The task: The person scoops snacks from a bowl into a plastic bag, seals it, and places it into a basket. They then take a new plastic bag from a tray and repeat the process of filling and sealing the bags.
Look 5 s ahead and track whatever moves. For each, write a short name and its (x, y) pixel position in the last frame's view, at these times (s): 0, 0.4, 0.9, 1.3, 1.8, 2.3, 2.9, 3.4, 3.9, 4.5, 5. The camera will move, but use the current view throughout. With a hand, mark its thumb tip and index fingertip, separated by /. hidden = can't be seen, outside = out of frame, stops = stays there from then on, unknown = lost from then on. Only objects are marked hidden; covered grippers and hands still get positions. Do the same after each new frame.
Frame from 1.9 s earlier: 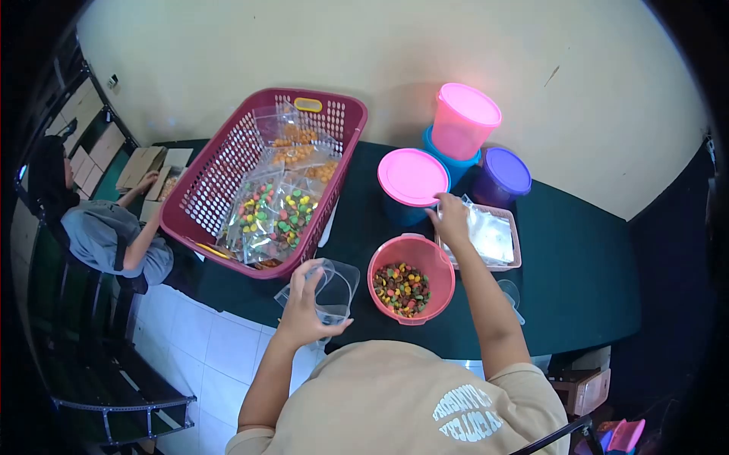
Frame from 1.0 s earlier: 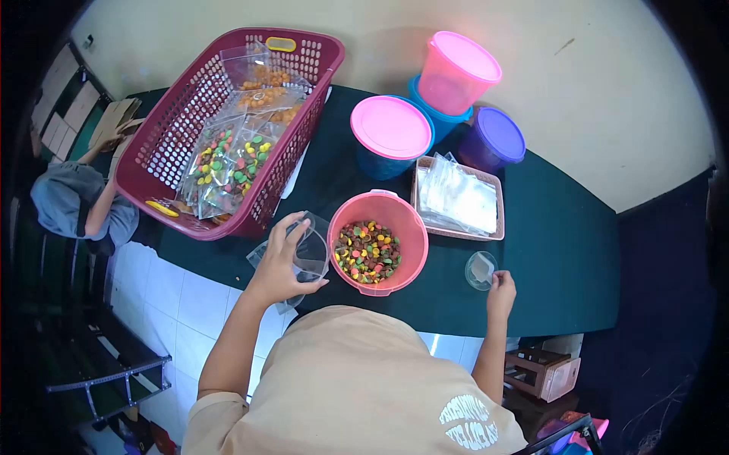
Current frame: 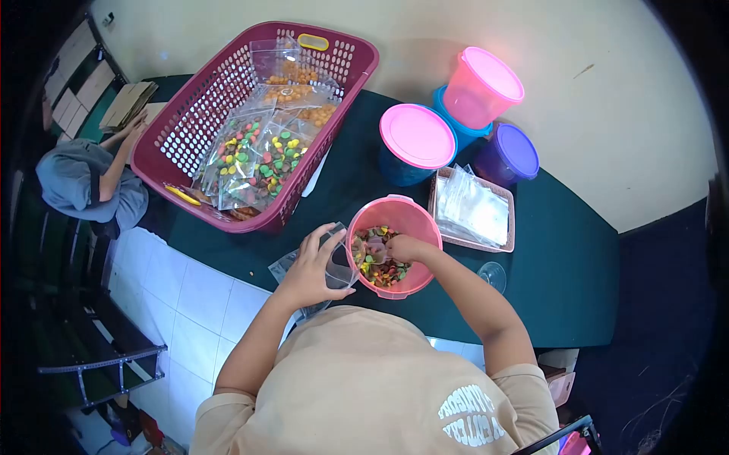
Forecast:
clear zip bag filled with colorful snacks: (321, 266) (316, 259) (326, 251) (336, 251) (313, 247) (367, 256) (339, 238) (332, 239) (335, 239) (333, 232) (341, 234)
small translucent plastic scoop: (378, 250) (386, 246) (414, 237) (433, 230) (415, 238) (421, 225) (445, 174) (405, 249) (393, 237) (400, 220) (437, 194)
left hand: (347, 292)/(342, 231) (338, 291)/(328, 227) (347, 288)/(343, 220) (361, 292)/(370, 221) (370, 292)/(390, 227) (375, 288)/(389, 211) (348, 272)/(351, 193) (342, 273)/(335, 199) (350, 275)/(340, 200) (342, 265)/(335, 193) (347, 266)/(351, 202)
right hand: (385, 252)/(389, 255) (386, 247)/(389, 254) (418, 238)/(417, 245) (429, 236)/(429, 243) (410, 246)/(415, 243) (425, 243)/(420, 231) (463, 228)/(451, 213) (407, 251)/(410, 246) (402, 247)/(399, 241) (415, 230)/(419, 229) (454, 215)/(457, 215)

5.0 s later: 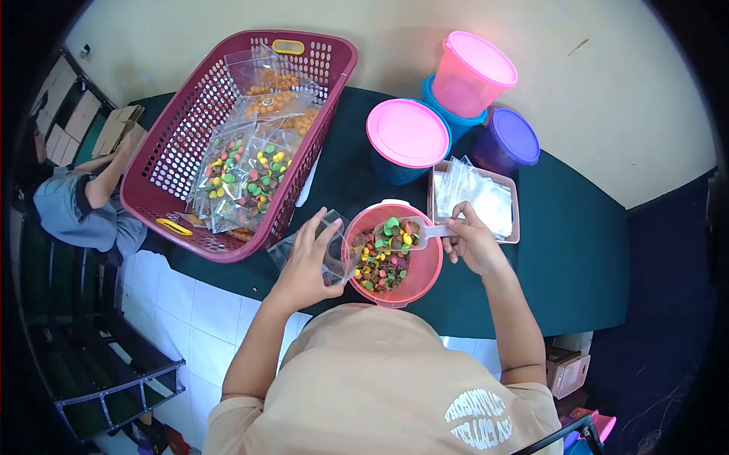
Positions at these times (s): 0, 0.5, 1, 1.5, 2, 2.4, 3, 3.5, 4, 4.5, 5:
clear zip bag filled with colorful snacks: (331, 253) (344, 267) (361, 263) (374, 269) (378, 276) (386, 271) (329, 281) (338, 272) (342, 266) stops
small translucent plastic scoop: (410, 233) (390, 247) (389, 249) (393, 250) (391, 264) (411, 266) (427, 243) (386, 256) (390, 244) (421, 248) (417, 256)
left hand: (342, 283)/(338, 220) (359, 290)/(368, 234) (370, 289)/(369, 225) (385, 296)/(394, 239) (398, 283)/(401, 226) (387, 224)/(382, 196) (289, 236)/(277, 227) (320, 236)/(321, 231) (328, 225)/(331, 221) (360, 209)/(361, 203) (374, 207)/(375, 202)
right hand: (449, 219)/(453, 218) (423, 226)/(431, 219) (392, 254)/(399, 233) (406, 253)/(413, 241) (405, 255)/(412, 244) (425, 275)/(431, 262) (449, 241)/(454, 234) (389, 251)/(388, 245) (413, 239)/(418, 234) (455, 245)/(460, 239) (445, 253)/(453, 247)

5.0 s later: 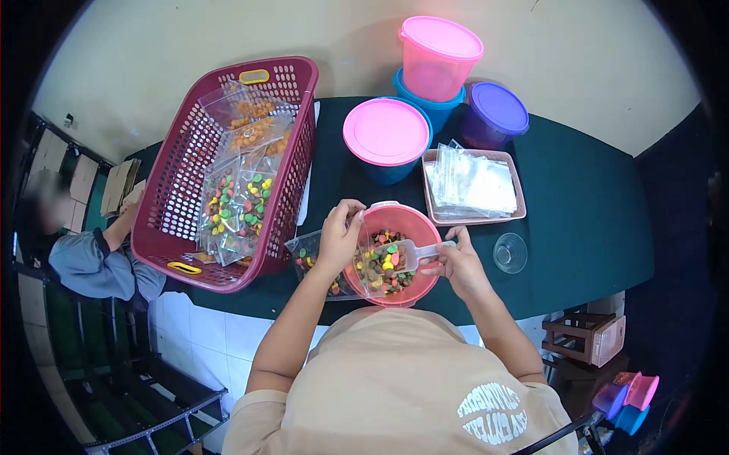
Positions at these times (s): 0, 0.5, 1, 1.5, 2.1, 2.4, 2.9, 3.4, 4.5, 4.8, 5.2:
clear zip bag filled with colorful snacks: (336, 273) (335, 274) (335, 263) (304, 272) (297, 283) (293, 278) (294, 265) (305, 284) (402, 305) stops
small translucent plastic scoop: (408, 254) (367, 259) (523, 244) (518, 260) stops
round pink lid: (386, 131) (386, 131) (386, 131) (386, 131) (387, 131) (387, 162) (393, 259) (390, 249) (384, 230) stops
left hand: (360, 214)/(360, 209) (358, 216)/(358, 210) (286, 215)/(279, 209) (227, 256)/(218, 254) (230, 273)/(224, 272) (221, 267)/(214, 264) (216, 255)/(208, 252) (227, 267)/(217, 263) (354, 296)/(351, 291) (381, 300)/(377, 293) (395, 300)/(389, 295)
right hand: (438, 245)/(447, 237) (383, 259)/(384, 246) (540, 247)/(542, 244) (528, 259)/(538, 260) (397, 168)/(397, 161) (407, 200)/(404, 194) (432, 305)/(428, 295) (417, 297)/(419, 282) (444, 281)/(436, 274) (441, 285)/(438, 280) (425, 297)/(423, 287)

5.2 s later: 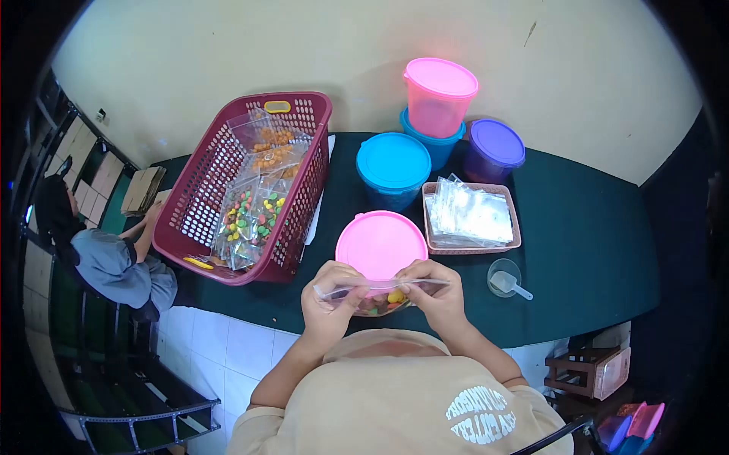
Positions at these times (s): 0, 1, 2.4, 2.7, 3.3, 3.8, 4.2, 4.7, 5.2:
clear zip bag filled with colorful snacks: (379, 296) (389, 302) (380, 303) (398, 248) (398, 308) (346, 310) (178, 245) (164, 233) (222, 170)
left hand: (372, 292)/(366, 286) (382, 299)/(378, 295) (345, 289)/(337, 292) (380, 309)/(345, 264) (391, 304)/(386, 292) (322, 309)/(313, 307) (152, 233)/(168, 238) (151, 175)/(148, 172) (199, 184)/(211, 179)
right hand: (399, 292)/(397, 283) (394, 302)/(398, 288) (430, 276)/(429, 274) (450, 261)/(432, 256) (403, 293)/(403, 271) (378, 294)/(372, 289) (277, 242)/(281, 231) (194, 247)/(211, 219) (230, 202)/(238, 197)

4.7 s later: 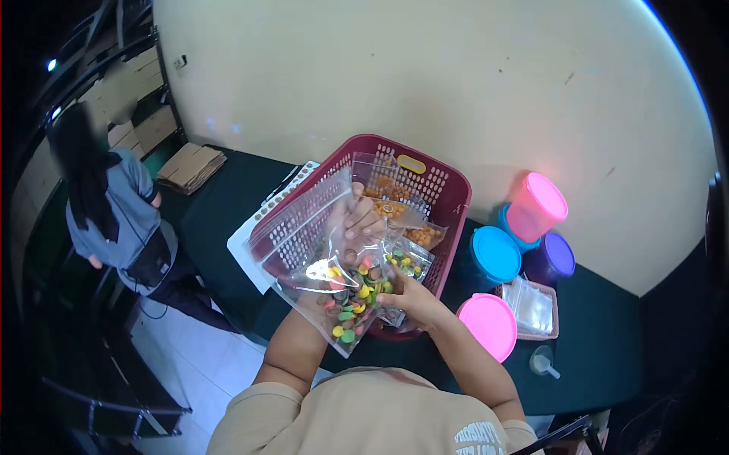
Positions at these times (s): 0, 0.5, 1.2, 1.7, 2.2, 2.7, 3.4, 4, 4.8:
clear zip bag filled with colorful snacks: (333, 267) (406, 221) (382, 247) (388, 236) (379, 248) (382, 249) (382, 246) (372, 234) (368, 234)
left hand: (350, 192)/(359, 191) (377, 225)/(382, 223) (356, 209)/(361, 224) (361, 228)/(360, 205) (368, 243)/(371, 222) (374, 243)/(381, 227) (370, 235)/(377, 225) (361, 212)/(363, 207) (339, 204)/(339, 199)
right hand: (378, 298)/(380, 268) (408, 259)/(405, 253) (409, 248)/(404, 244) (405, 250)/(405, 240) (391, 261)/(397, 243) (385, 267)/(396, 240) (389, 262)/(399, 240) (393, 256)/(396, 240) (390, 261)/(387, 251)

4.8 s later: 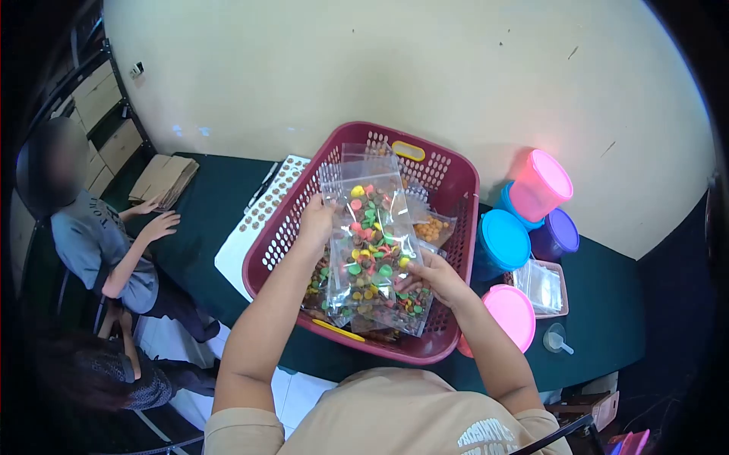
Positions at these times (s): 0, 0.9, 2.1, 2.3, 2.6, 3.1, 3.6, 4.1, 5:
clear zip bag filled with colorful snacks: (370, 233) (353, 266) stops
empty clear zip bag: hidden hidden hidden hidden hidden (541, 284) (545, 286) (579, 273) (553, 321)
left hand: (335, 202)/(333, 196) (349, 217)/(343, 193) (527, 365)/(527, 355) (524, 361)/(522, 351) (533, 355)/(532, 345) unknown
right hand: (407, 264)/(399, 251) (444, 337)/(446, 315) (523, 308)/(530, 293) (525, 307)/(531, 294) (526, 307)/(534, 292) (527, 301)/(525, 292) (546, 294)/(541, 295) (597, 290)/(594, 291) (579, 327)/(570, 328)

